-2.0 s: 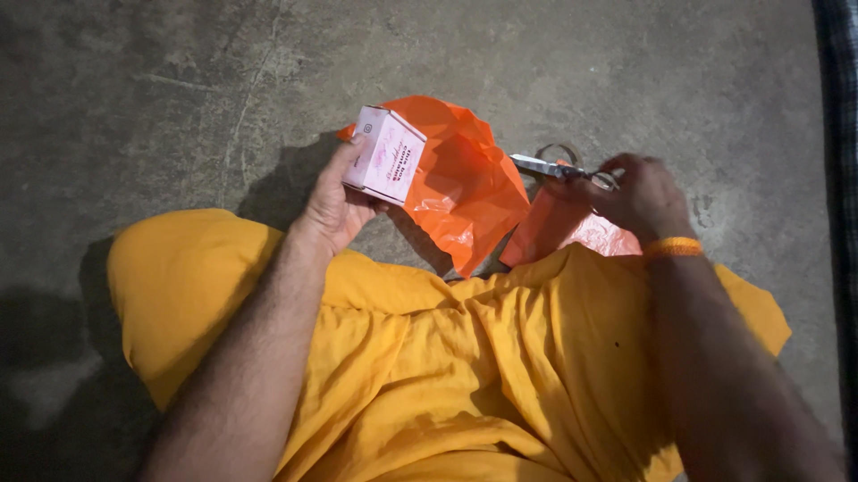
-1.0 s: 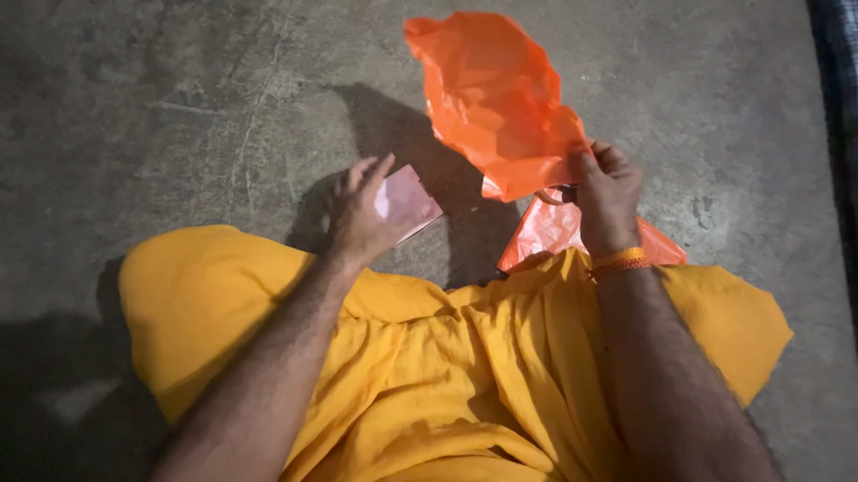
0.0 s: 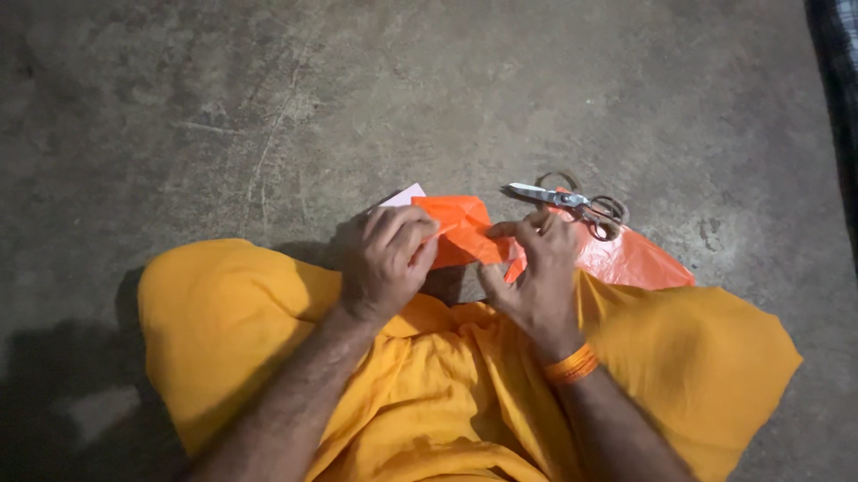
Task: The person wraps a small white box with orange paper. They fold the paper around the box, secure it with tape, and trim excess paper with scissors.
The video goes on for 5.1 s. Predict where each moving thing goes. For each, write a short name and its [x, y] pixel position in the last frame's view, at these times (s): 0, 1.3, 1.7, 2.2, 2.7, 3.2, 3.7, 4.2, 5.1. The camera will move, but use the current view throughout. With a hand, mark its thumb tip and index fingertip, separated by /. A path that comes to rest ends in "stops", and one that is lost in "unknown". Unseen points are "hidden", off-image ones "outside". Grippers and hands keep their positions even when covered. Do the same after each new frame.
orange wrapping sheet: [463, 232] [463, 232] [462, 240] [458, 237] [456, 235] [453, 236] [444, 227] [440, 241] [444, 245]
left hand: [433, 234]/[427, 229] [433, 254]/[434, 227] [421, 250]/[431, 228] [421, 240]/[424, 225] [420, 238]/[423, 224] [408, 224]/[411, 214] [399, 219]/[402, 211] [376, 206]/[378, 202] [408, 235]/[419, 228]
right hand: [486, 266]/[494, 235] [453, 238]/[458, 259] [456, 245]/[459, 253] [456, 243]/[455, 237] [453, 247]/[456, 233] [454, 250]/[458, 239] [494, 235]/[537, 221] [502, 224]/[529, 213] [451, 260]/[459, 232]

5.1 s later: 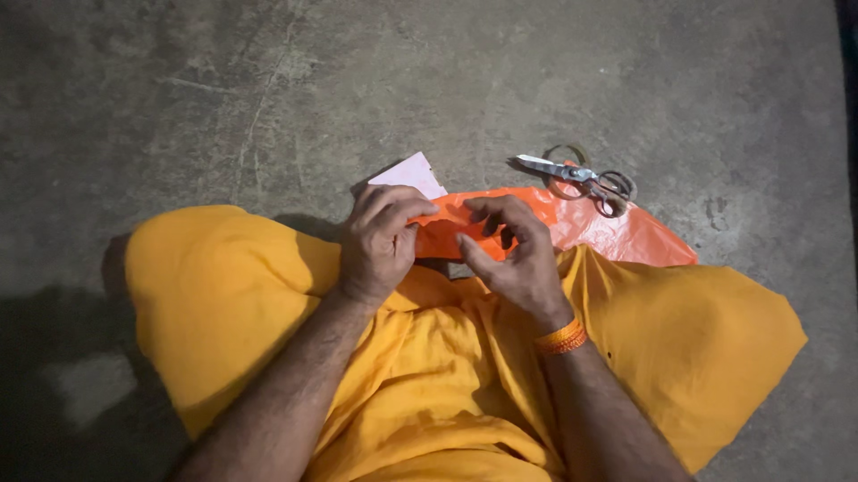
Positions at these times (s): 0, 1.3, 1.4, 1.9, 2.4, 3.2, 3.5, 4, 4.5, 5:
small white box: [409, 178] [409, 178] [409, 178] [409, 178] [409, 178] [409, 178] [409, 178] [407, 195] [439, 156] [373, 203]
orange wrapping sheet: [456, 224] [459, 225] [464, 225] [462, 218] [452, 195] [447, 193] [411, 159] [370, 112] [342, 131] [436, 128]
left hand: [418, 213]/[429, 205] [409, 214]/[425, 203] [407, 216]/[423, 204] [381, 197]/[384, 182] [379, 194]/[377, 181] [374, 185]/[371, 177] [323, 169]/[319, 164] [331, 167]/[329, 169] [360, 182]/[355, 171] [418, 193]/[430, 191]
right hand: [462, 240]/[471, 210] [507, 207]/[503, 212] [527, 201]/[523, 202] [613, 200]/[620, 197] [582, 208]/[597, 206] [556, 241]/[560, 227] [467, 286]/[479, 268] [406, 237]/[436, 173] [433, 194]/[477, 159] [417, 229]/[420, 182]

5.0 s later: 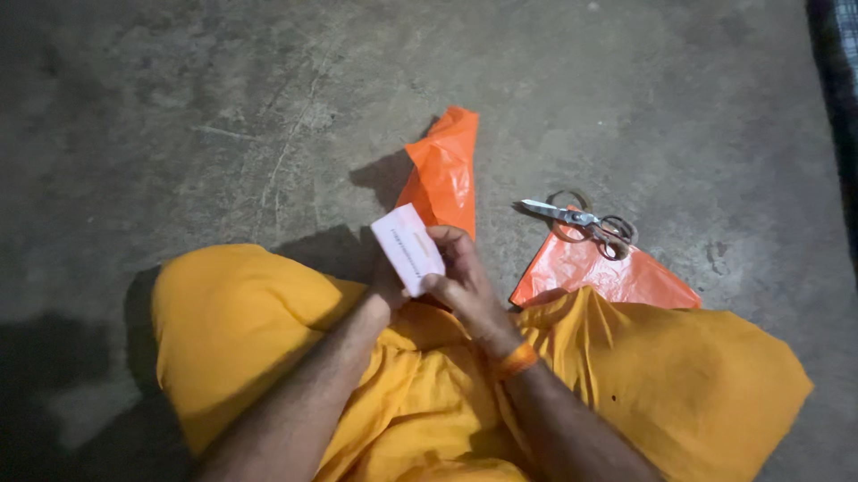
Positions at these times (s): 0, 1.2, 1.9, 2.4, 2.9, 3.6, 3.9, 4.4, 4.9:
small white box: [408, 249] [461, 211] [453, 221] [454, 227] [451, 227] [465, 225] [469, 224] hidden hidden
orange wrapping sheet: [442, 181] [447, 232] [449, 232] [449, 232] [454, 228] [478, 202] [480, 200] [485, 199] [482, 208]
left hand: [425, 239]/[436, 238] [376, 253]/[369, 240] [375, 250]/[374, 256] [377, 229]/[374, 236] [410, 218]/[399, 223] [435, 240]/[437, 216] [439, 246]/[442, 207] [435, 245]/[437, 232] [414, 277]/[422, 261]
right hand: [428, 273]/[429, 229] [460, 248]/[481, 192] [458, 258]/[483, 194] [460, 267]/[480, 202] [457, 269]/[479, 201] [449, 260]/[482, 199] [456, 246]/[481, 194] [443, 188]/[459, 192] [451, 186]/[464, 191]

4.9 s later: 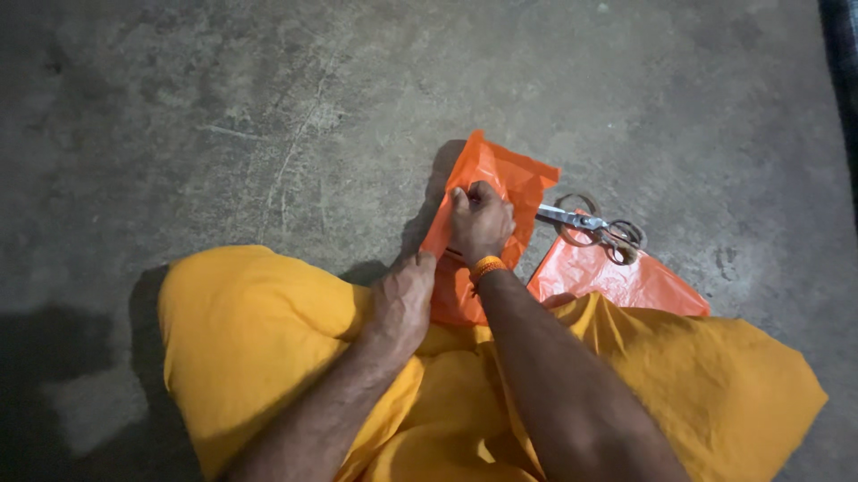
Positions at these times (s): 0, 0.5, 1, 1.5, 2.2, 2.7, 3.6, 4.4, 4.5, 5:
orange wrapping sheet: [485, 214] [483, 215] [480, 219] [465, 226] [465, 229] [463, 217] [463, 210] stops
left hand: [416, 281]/[424, 266] [426, 298]/[436, 287] [446, 317]/[453, 303] [452, 242]/[428, 231] [456, 249]/[429, 216] [447, 247]/[446, 197] [430, 266]/[406, 229] [401, 270]/[394, 249] [397, 269]/[401, 252] [404, 263]/[399, 248]
right hand: [455, 191]/[468, 197] [466, 185]/[469, 196] [463, 184]/[466, 191] [477, 191]/[490, 176] [493, 231]/[495, 234] [464, 246]/[463, 233] [471, 252]/[475, 225] [454, 255]/[470, 226] [445, 265]/[468, 223] [459, 317]/[467, 229]

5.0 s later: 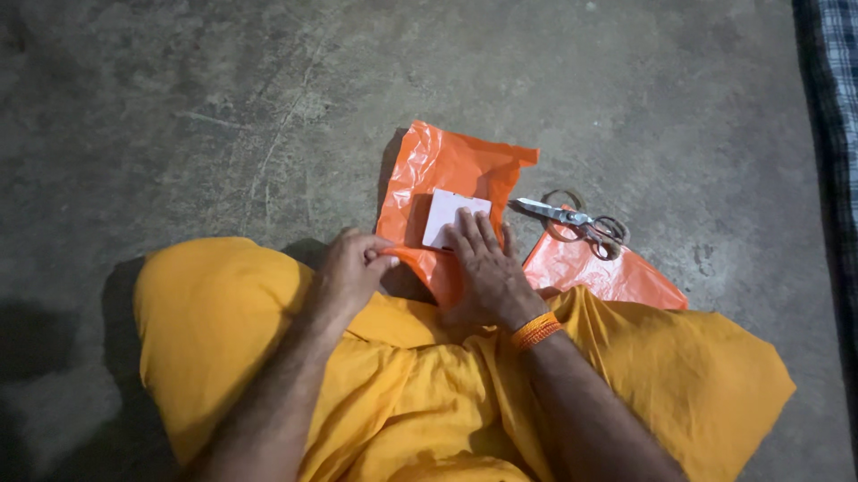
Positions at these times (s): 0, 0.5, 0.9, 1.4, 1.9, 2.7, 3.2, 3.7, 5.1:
left hand: [391, 261]/[387, 246] [408, 250]/[407, 234] [399, 233]/[400, 219] [393, 215]/[391, 208] [398, 237]/[403, 221] [387, 213]/[393, 203] [405, 211]/[398, 211] [399, 203]/[392, 207] [408, 211]/[411, 188]
right hand: [448, 316]/[456, 227] [471, 250]/[468, 225] [466, 240]/[472, 232] [465, 241]/[466, 228] [465, 242]/[462, 222] [469, 239]/[462, 220] [470, 236]/[464, 219] [469, 227]/[476, 214] [467, 213]/[471, 202]

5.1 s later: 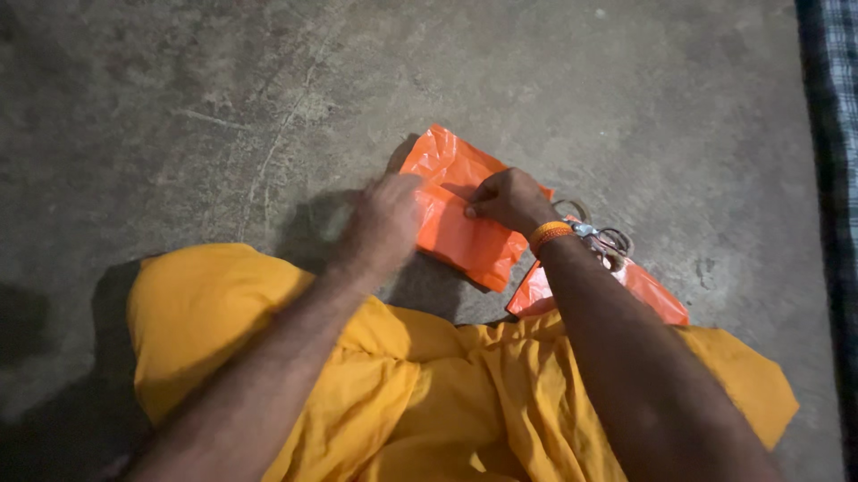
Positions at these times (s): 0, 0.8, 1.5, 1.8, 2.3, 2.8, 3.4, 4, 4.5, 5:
orange wrapping sheet: [464, 209] [450, 206] [443, 216] [443, 221] [441, 223] stops
left hand: [414, 208]/[417, 186] [455, 242]/[453, 201] [450, 231]/[442, 212] [447, 219]/[437, 212] [436, 216]/[435, 210] [418, 226]/[401, 214] [383, 222]/[373, 229] [428, 250]/[425, 214] [423, 247]/[419, 214] [425, 246]/[424, 228]
right hand: [473, 213]/[476, 202] [487, 236]/[483, 240] [508, 222]/[512, 227] [540, 220]/[546, 228] [401, 262]/[443, 202] [433, 244]/[453, 207] [433, 244]/[453, 211] [438, 245]/[454, 211] [453, 231]/[472, 202] [464, 179]/[459, 160]

